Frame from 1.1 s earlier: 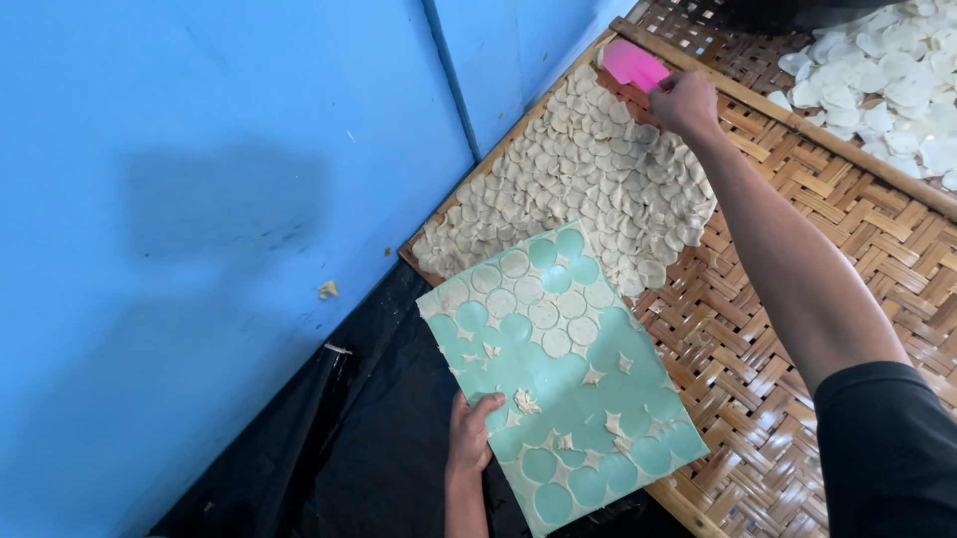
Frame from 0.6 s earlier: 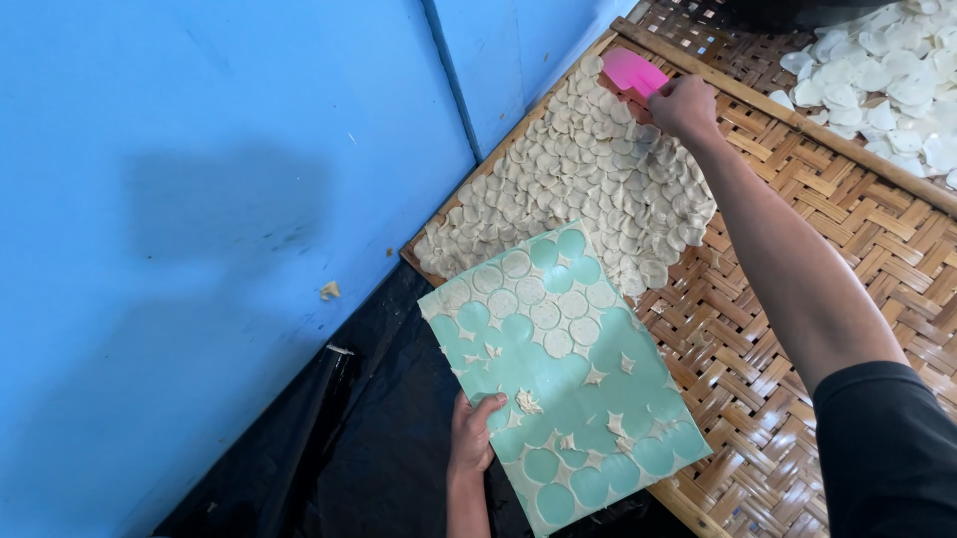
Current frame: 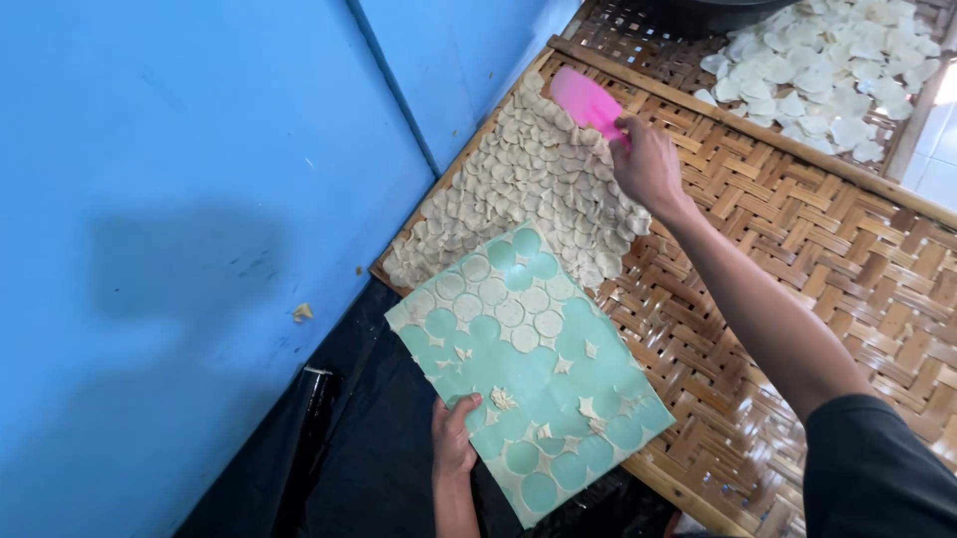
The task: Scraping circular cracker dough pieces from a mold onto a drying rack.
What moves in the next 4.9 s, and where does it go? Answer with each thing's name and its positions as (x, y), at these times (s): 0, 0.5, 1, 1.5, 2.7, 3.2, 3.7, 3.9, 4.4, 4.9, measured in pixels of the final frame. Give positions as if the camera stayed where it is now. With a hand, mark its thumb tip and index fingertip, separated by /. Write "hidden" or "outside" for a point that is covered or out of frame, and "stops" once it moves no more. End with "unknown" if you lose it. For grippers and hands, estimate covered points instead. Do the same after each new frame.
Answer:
mint green cracker mold: (528, 371) (521, 345) (514, 345) (512, 344) (522, 348) stops
pink plastic spatula: (591, 105) (596, 272) (582, 323) (575, 329) (580, 327) (574, 332) (583, 333) (598, 291) (597, 102) (573, 96)
round cracker dough piece: (525, 338) (525, 338) (525, 338) (525, 338) (523, 330) (517, 327) (530, 329) (543, 286) (559, 90) hidden
left hand: (476, 397)/(471, 372) (470, 376)/(474, 353) stops
right hand: (622, 139)/(624, 124) (632, 318)/(632, 300) (618, 362)/(617, 342) (612, 362)/(609, 342) (621, 354)/(618, 335) (619, 365)/(615, 348) (634, 371)/(619, 360) (646, 336)/(632, 330) (612, 136)/(613, 131) (586, 119)/(585, 122)

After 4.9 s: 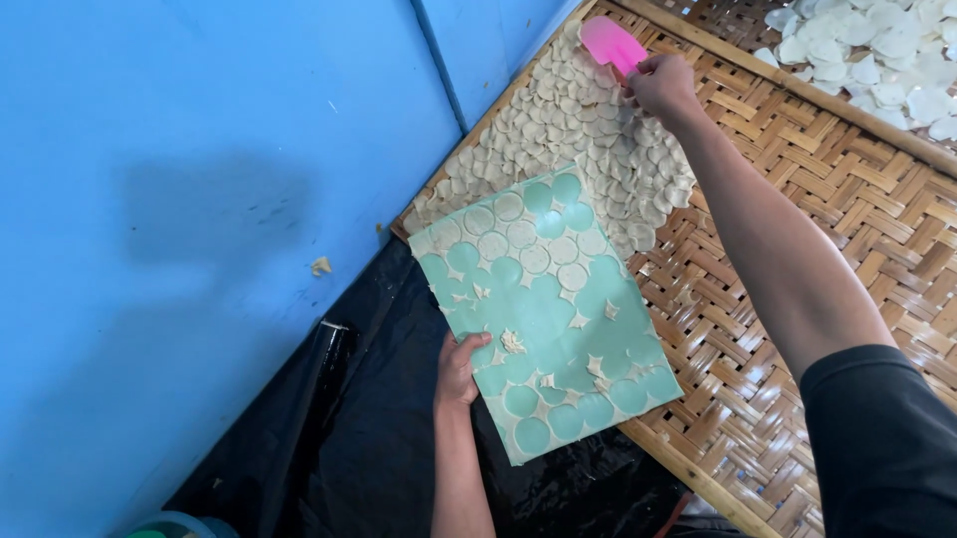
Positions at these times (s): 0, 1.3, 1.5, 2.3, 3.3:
pink plastic spatula: (618, 49) (640, 284) (639, 285) (626, 285) (632, 247)
round cracker dough piece: (573, 276) (573, 276) (573, 276) (572, 274) (581, 236)
right hand: (630, 76)/(628, 79) (675, 326)/(677, 308) (671, 328)/(675, 311) (659, 326)/(662, 311) (675, 292)/(663, 295)

